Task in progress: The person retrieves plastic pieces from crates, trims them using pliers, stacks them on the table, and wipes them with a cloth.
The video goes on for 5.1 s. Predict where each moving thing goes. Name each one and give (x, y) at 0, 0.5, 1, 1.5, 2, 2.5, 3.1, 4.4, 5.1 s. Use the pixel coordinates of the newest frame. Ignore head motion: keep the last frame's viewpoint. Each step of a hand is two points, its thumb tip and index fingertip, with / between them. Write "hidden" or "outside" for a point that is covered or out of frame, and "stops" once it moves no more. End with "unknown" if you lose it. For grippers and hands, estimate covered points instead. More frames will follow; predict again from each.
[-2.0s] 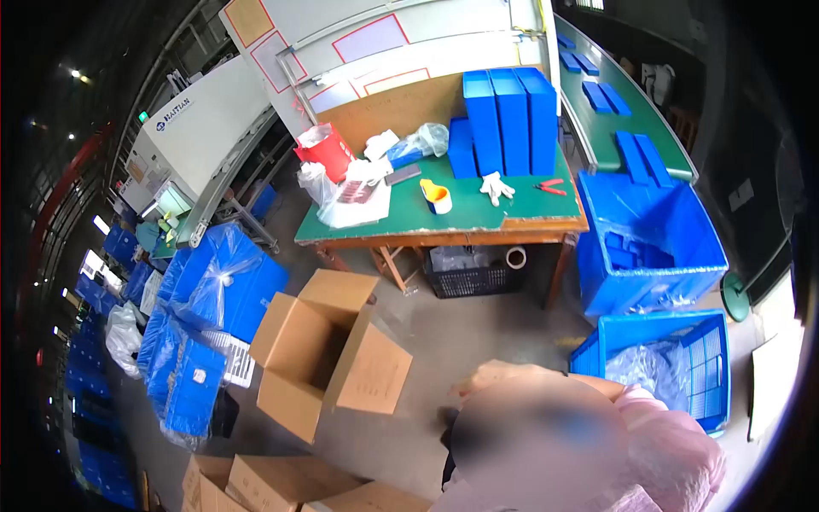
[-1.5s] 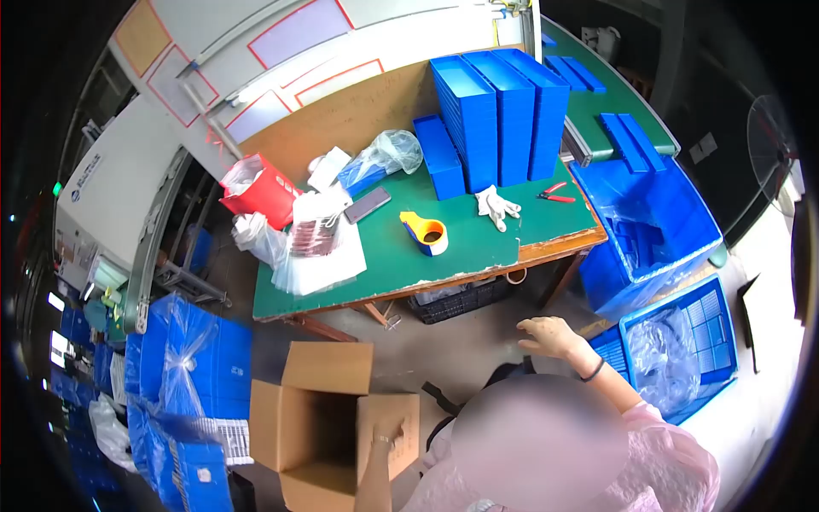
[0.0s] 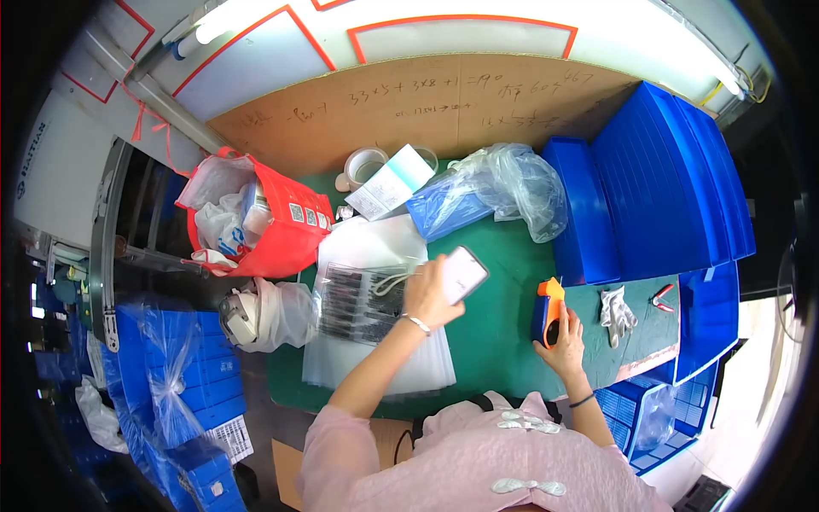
smartphone: (457, 278) (358, 217) (442, 211) (480, 197) (479, 205) stops
orange tape dispenser: (550, 314) (548, 314) (547, 310) (549, 309) (564, 313) (572, 316) (560, 307) hidden hidden
white work glove: (617, 314) (617, 314) (617, 314) (617, 314) (616, 314) (632, 296) stops
red-handled cutting pliers: (662, 298) (662, 298) (662, 298) (662, 298) (662, 298) (656, 300) (670, 336) hidden (675, 335)
left hand: (452, 297)/(442, 255) (368, 237)/(342, 211) (431, 228)/(434, 184) (475, 208)/(474, 178) (555, 338)/(568, 322) (634, 303)/(627, 292) (551, 326)/(534, 319) unknown
right hand: (539, 345)/(565, 302) (536, 346)/(564, 307) (535, 342)/(563, 301) (535, 337)/(562, 298) (623, 341)/(637, 323) (660, 313)/(664, 290) (670, 339)/(663, 337) unknown

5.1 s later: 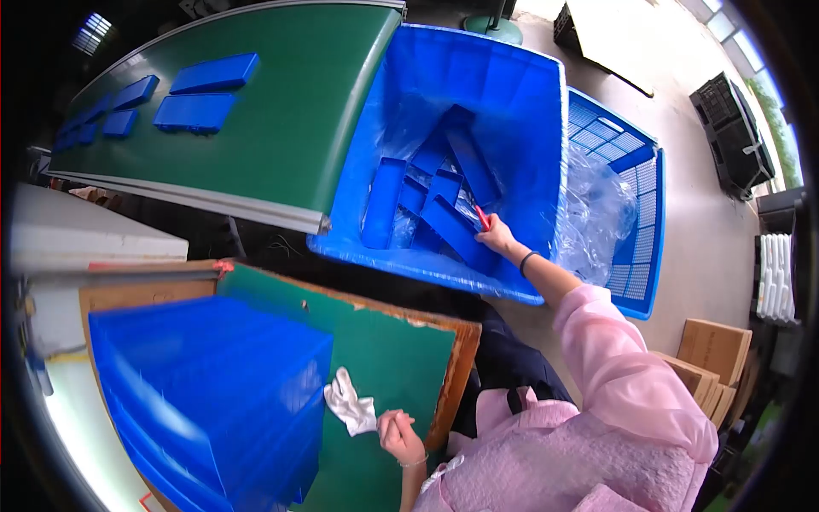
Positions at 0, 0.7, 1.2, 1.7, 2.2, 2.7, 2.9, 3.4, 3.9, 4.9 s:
red-handled cutting pliers: (482, 218) (469, 179) (475, 276) (468, 465) (466, 477) (482, 411) (512, 332) (466, 215) (464, 193) (449, 205)
blue plastic tray: (457, 233) (448, 197) (445, 379) (408, 457) (413, 461) (399, 451) (389, 464) (364, 454) stops
blue plastic tray: hidden hidden hidden (439, 210) (439, 210) (439, 210) (439, 210) (439, 210) (453, 201) (405, 213)
left hand: (398, 413)/(410, 420) (433, 293)/(442, 298) (453, 425)/(448, 401) (438, 483)/(418, 470) (448, 487)/(427, 478) (430, 483)/(409, 471) (399, 487)/(385, 468) (425, 418)/(412, 413) (427, 271)/(426, 269) (439, 244)/(426, 241)
right hand: (477, 237)/(487, 223) (459, 190)/(461, 182) (434, 358)/(415, 358) (491, 460)/(463, 450) (488, 469)/(460, 465) (487, 423)/(469, 403) (502, 333)/(500, 330) (456, 226)/(467, 223) (451, 202)/(445, 204) (474, 217)/(441, 185)

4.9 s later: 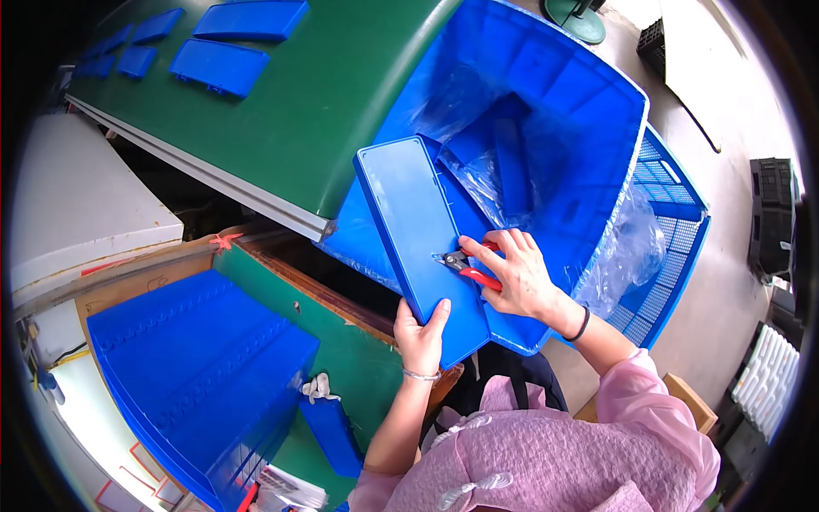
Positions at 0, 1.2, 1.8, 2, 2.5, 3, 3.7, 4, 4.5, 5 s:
red-handled cutting pliers: (468, 269) (482, 290) (500, 225) (449, 145) (454, 224) (489, 202) (577, 323) (535, 384) (448, 444) (420, 475)
blue plastic tray: (420, 250) (384, 326) (368, 372) (357, 373) (351, 490) stops
blue plastic tray: (411, 178) (411, 178) (411, 178) (411, 178) (411, 178) (424, 153) (402, 406) (343, 440) (350, 441) (350, 441)
blue plastic tray: (453, 198) (453, 198) (453, 198) (453, 198) (453, 198) (461, 176) (530, 294) (478, 371) (393, 452) (390, 472)
left hand: (445, 302)/(433, 291) (408, 370)/(397, 368) (407, 401)/(399, 407) (399, 405)/(384, 409) (451, 227)/(440, 221) (421, 182)/(414, 176) (383, 427)/(384, 410) (329, 453)/(330, 439) (407, 471)/(397, 456) (405, 481)/(393, 468)
right hand: (492, 282)/(467, 242) (489, 309)/(472, 273) (483, 235)/(496, 221) (434, 166)/(451, 145) (460, 236)/(463, 222) (483, 209)/(487, 198) (570, 337)/(566, 317) (530, 396)/(524, 381) (452, 457)/(437, 434) (442, 473)/(408, 473)

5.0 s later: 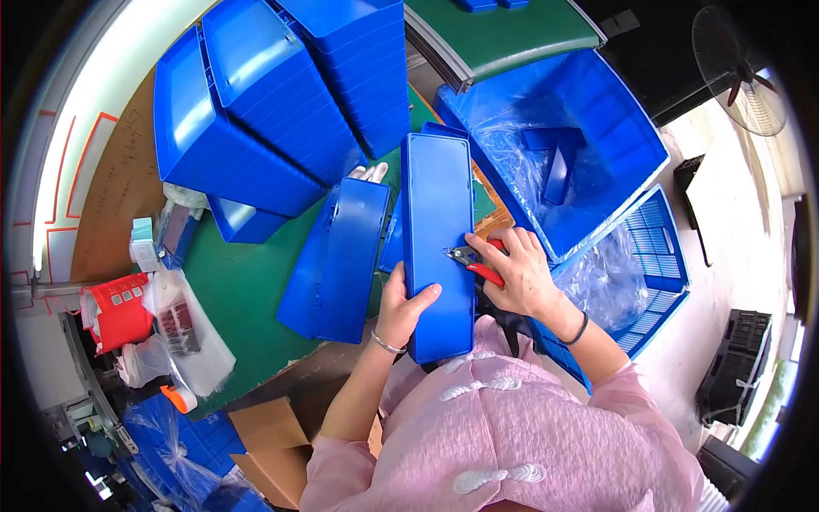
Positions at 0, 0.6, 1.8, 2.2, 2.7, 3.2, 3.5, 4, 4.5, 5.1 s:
red-handled cutting pliers: (475, 262) (505, 232) (448, 197) (373, 270) (369, 271) (369, 259) (462, 198) (484, 228) (464, 203) (454, 213)
blue plastic tray: (352, 261) (352, 261) (341, 255) (336, 265) (332, 269) (330, 264) (315, 265) (313, 247) stops
blue plastic tray: (439, 246) (437, 240) (448, 189) (448, 189) (448, 189) (448, 189) (448, 189) (444, 215) (429, 193) (417, 195)
left hand: (436, 285)/(427, 265) (434, 282)/(426, 260) (348, 317)/(312, 275) (346, 329)/(316, 278) (347, 330)/(314, 283) (344, 323)/(314, 276) (323, 320)/(296, 279) (359, 295)/(322, 259) (429, 263)/(398, 227) (308, 294)/(319, 289)
right hand: (494, 277)/(475, 237) (488, 250)/(487, 226) (445, 213)/(441, 178) (400, 275)/(361, 250) (395, 274)/(358, 255) (392, 265)/(362, 242) (459, 217)/(454, 192) (464, 228)/(475, 221) (444, 212)/(459, 199) (443, 224)/(449, 211)

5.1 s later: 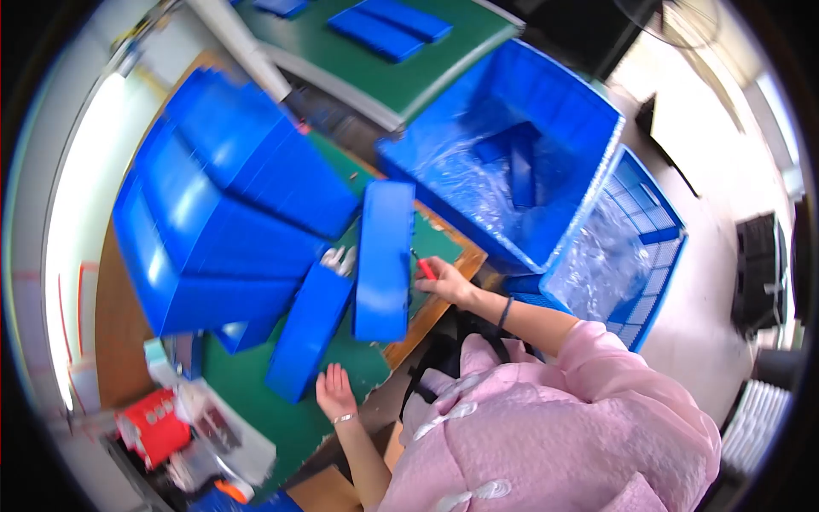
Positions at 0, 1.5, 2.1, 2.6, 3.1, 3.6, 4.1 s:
red-handled cutting pliers: (424, 266) (479, 140) (452, 103) (361, 66) (290, 40) (433, 193) (386, 105)
blue plastic tray: (308, 332) (308, 332) (308, 332) (308, 332) (308, 332) (301, 335) (148, 300)
blue plastic tray: (384, 261) (383, 248) (414, 170) (150, 170) (150, 145) stops
left hand: (318, 377)/(328, 368) (414, 272)/(367, 240) (424, 218)/(379, 155) (135, 131)/(101, 129) (131, 223)/(162, 218) (321, 352)/(282, 314) (136, 358)/(149, 306)
right hand: (416, 281)/(419, 265) (471, 138)/(470, 136) (444, 104)/(442, 98) (350, 73)/(319, 73) (278, 60)/(277, 45) (430, 210)/(424, 192) (381, 143)/(367, 100)

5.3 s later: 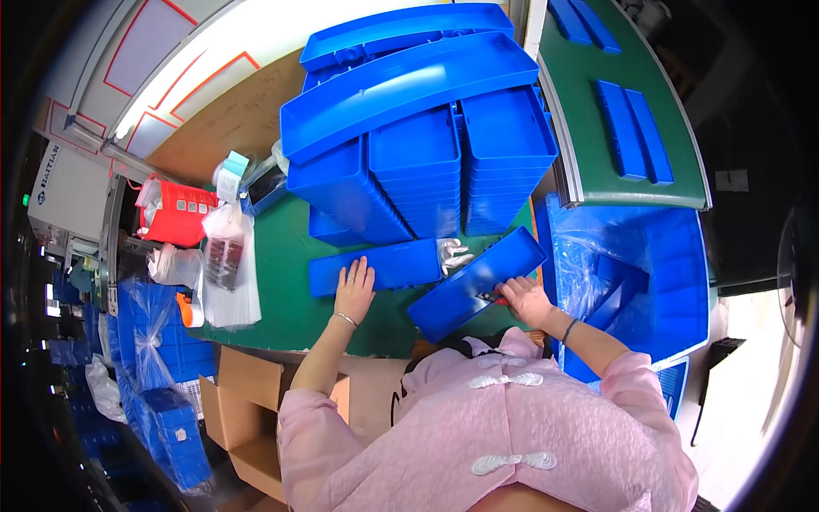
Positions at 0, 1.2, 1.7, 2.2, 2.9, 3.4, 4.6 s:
red-handled cutting pliers: (496, 297) (593, 142) (657, 270) (672, 173) (638, 259) (521, 337) (478, 358)
blue plastic tray: (476, 284) (283, 106) (406, 36) (372, 30) stops
blue plastic tray: (621, 129) (621, 129) (621, 129) (621, 129) (630, 187) (461, 346) (430, 346)
blue plastic tray: (649, 136) (649, 136) (649, 136) (654, 142) (635, 222) (519, 254) hidden
left hand: (371, 290)/(370, 270) (221, 110)/(233, 93) (373, 16)/(371, 8) (630, 197)/(617, 178) (609, 204)/(604, 194) (425, 350)/(428, 329) (400, 353)/(404, 329)
right hand: (509, 298)/(502, 287) (580, 157)/(597, 121) (647, 276)/(661, 260) (664, 177)/(675, 175) (632, 254)/(632, 248) (509, 341)/(520, 328) (472, 367)/(479, 342)

